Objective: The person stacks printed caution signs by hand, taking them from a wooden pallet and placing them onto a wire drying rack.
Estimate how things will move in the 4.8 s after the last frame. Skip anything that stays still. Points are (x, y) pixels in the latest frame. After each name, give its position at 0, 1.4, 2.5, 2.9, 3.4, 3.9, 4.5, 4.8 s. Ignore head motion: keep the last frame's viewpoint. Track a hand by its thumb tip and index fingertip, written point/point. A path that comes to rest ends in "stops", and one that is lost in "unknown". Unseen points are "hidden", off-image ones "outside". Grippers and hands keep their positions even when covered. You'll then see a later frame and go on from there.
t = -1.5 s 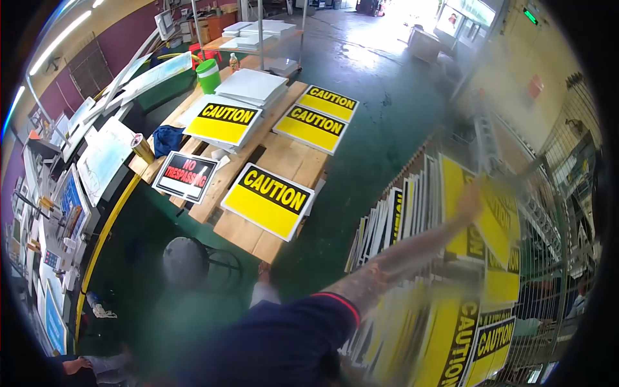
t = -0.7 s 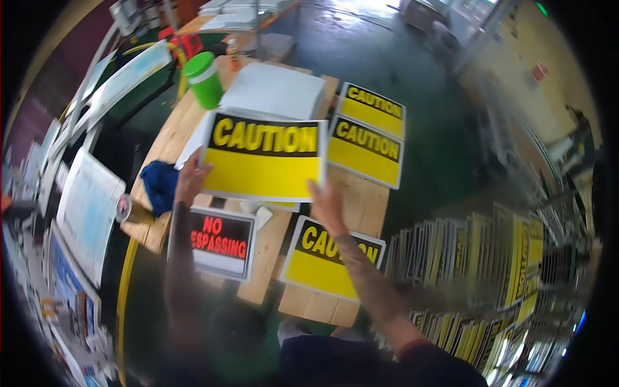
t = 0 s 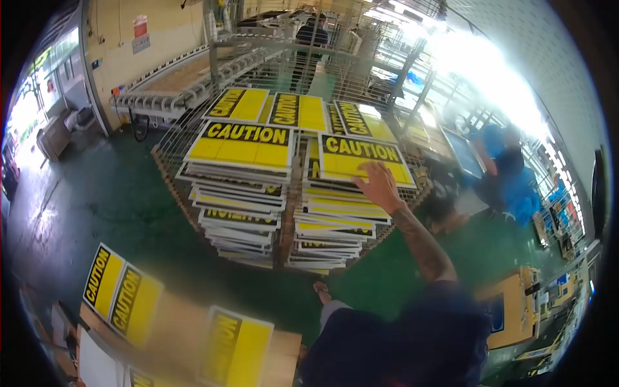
first bunch of yellow caution signs: (364, 161) (364, 142) (353, 121) (304, 116) (322, 102) (263, 104) (372, 112) (369, 119)
left hand: (191, 374)/(183, 369) (336, 127)/(325, 121) (353, 125)/(329, 119) (316, 121)/(303, 120) (315, 122)/(296, 119) (224, 84)/(224, 77) (207, 142)/(197, 136) (204, 142)/(198, 135)
right hand: (351, 182)/(356, 177) (395, 142)/(399, 141) (353, 98)/(352, 98) (294, 95)/(297, 93) (333, 74)/(332, 65) (312, 99)/(306, 98) (398, 142)/(394, 142) (396, 143)/(389, 141)

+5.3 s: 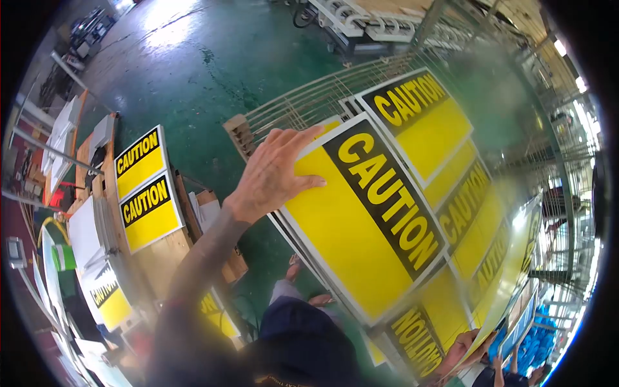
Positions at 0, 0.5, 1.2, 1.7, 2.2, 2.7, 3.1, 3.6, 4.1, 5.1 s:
first bunch of yellow caution signs: (511, 276) (458, 306) (175, 327) (225, 322) (269, 331) (198, 309) (226, 333) (431, 190) (429, 143) (442, 183)
yellow caution sign with a dark speck: (363, 215) (192, 329) (155, 343) (147, 352) stops
single yellow caution sign: (109, 297) (109, 297) (109, 297) (109, 297) (107, 293) (104, 328) (148, 244) (409, 134) (390, 105) hidden
left hand: (320, 177)/(319, 129) (141, 364)/(132, 342) (147, 370)/(145, 366) (117, 350)/(113, 349) (109, 321)/(107, 323) (116, 365)/(108, 356) (162, 350)/(144, 336) (395, 227)/(400, 201) (421, 170)/(418, 151) (361, 212)/(333, 162)
right hand: (493, 339)/(492, 337) (377, 289)/(363, 287) (201, 342)/(202, 338) (245, 365)/(245, 353) (258, 370)/(257, 357) (238, 371)/(233, 357) (290, 360)/(283, 332) (478, 149)/(475, 133) (437, 95)/(448, 94) (498, 221)/(504, 212)

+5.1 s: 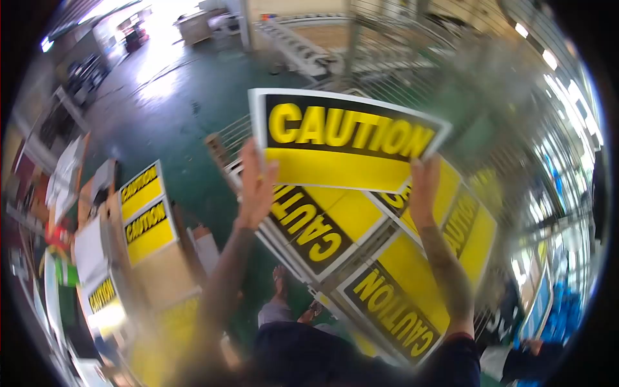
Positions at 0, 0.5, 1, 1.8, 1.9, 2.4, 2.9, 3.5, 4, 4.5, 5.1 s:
first bunch of yellow caution signs: (346, 143) (208, 224) (184, 326) (189, 323) stops
second bunch of yellow caution signs: (469, 232) (469, 232) (469, 232) (469, 232) (469, 232) (469, 232) (469, 232) (469, 232) (469, 232) (469, 232) (470, 248)
left hand: (274, 163)/(255, 138) (157, 283)/(135, 265) (164, 343)/(154, 338) (169, 336)/(161, 332) (169, 335)/(161, 332) (170, 335)/(161, 331) (170, 335)/(160, 332) (160, 316)/(152, 311) (237, 302)/(242, 291) (411, 216)/(402, 186) (419, 220)/(413, 185)
right hand: (413, 158)/(421, 152) (324, 254)/(335, 216) (205, 324)/(207, 307) (200, 317)/(213, 301) (200, 319)/(211, 301) (201, 320)/(198, 294) (194, 307)/(188, 288) (289, 332)/(297, 323) (510, 310)/(522, 295) (513, 243)/(526, 232) (496, 271)/(494, 264)

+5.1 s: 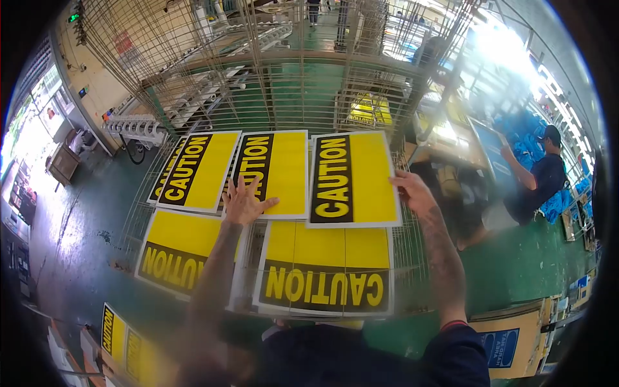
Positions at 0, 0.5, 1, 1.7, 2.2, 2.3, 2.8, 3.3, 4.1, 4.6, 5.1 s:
second bunch of yellow caution signs: (353, 180) (348, 163) (299, 157) (202, 175) (207, 172) (198, 184) (185, 254) (193, 260) (151, 278) outside outside
left hand: (279, 202)/(257, 179) (241, 167)/(233, 163) (245, 158)/(252, 144) (173, 174)/(170, 174) (173, 170)/(172, 163) (159, 177)/(160, 167) (177, 304)/(166, 285) (191, 307)/(179, 296) (165, 341)/(142, 332) outside outside
right hand: (394, 177)/(389, 172) (390, 176)/(388, 166) (349, 170)/(344, 166) (219, 174)/(225, 174) (226, 165)/(225, 164) (226, 177)/(226, 174) (199, 222)/(203, 215) (203, 234)/(201, 215) (167, 253)/(166, 240) outside outside

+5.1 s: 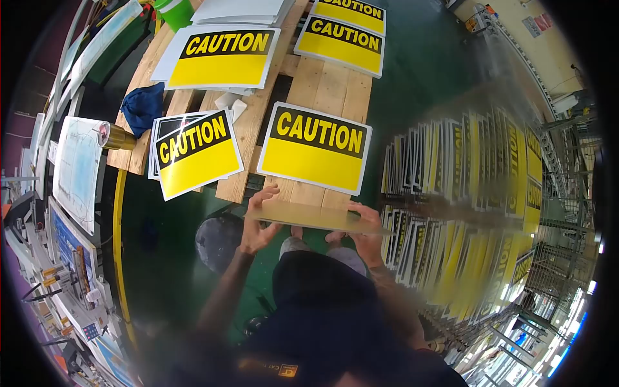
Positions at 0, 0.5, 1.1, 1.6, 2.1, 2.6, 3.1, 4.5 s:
second bunch of yellow caution signs: (317, 217) (314, 222) (293, 215) (300, 216) (315, 215) (315, 148) (317, 147) (329, 143)
left hand: (284, 221)/(273, 196) (283, 224)/(264, 197) (279, 213)/(268, 199) (261, 209)/(246, 187) (264, 208)/(261, 201) (266, 152)/(259, 135) (270, 153)/(263, 134) (520, 248)/(525, 238)
right hand: (344, 224)/(354, 208) (353, 234)/(379, 210) (334, 233)/(332, 222) (364, 227)/(362, 222) (357, 215)/(363, 210) (352, 167)/(370, 155) (351, 163)/(372, 152) unknown

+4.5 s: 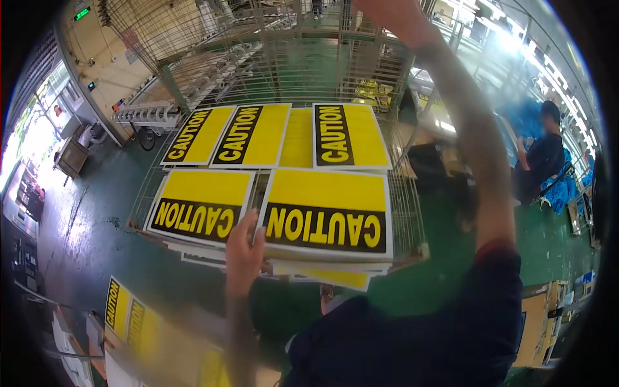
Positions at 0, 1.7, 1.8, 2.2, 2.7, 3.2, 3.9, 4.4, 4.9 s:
third bunch of yellow caution signs: (326, 213) (226, 189) (196, 189) (194, 207) (193, 215) (180, 163) (184, 140) (235, 132) (245, 134)
left hand: (260, 235)/(251, 218) (170, 200)/(179, 189) (150, 217)/(154, 209) (177, 244)/(176, 240) (179, 249)/(175, 246) (147, 171)/(153, 164) (159, 146)/(165, 138) (208, 138)/(211, 135) (215, 144)/(212, 134)
right hand: outside (250, 156)/(256, 155) (216, 161)/(224, 161) (202, 186)/(211, 169) (199, 189)/(206, 173) (200, 144)/(206, 147) (208, 133)/(215, 132) (256, 132)/(267, 125) (275, 136)/(280, 129)

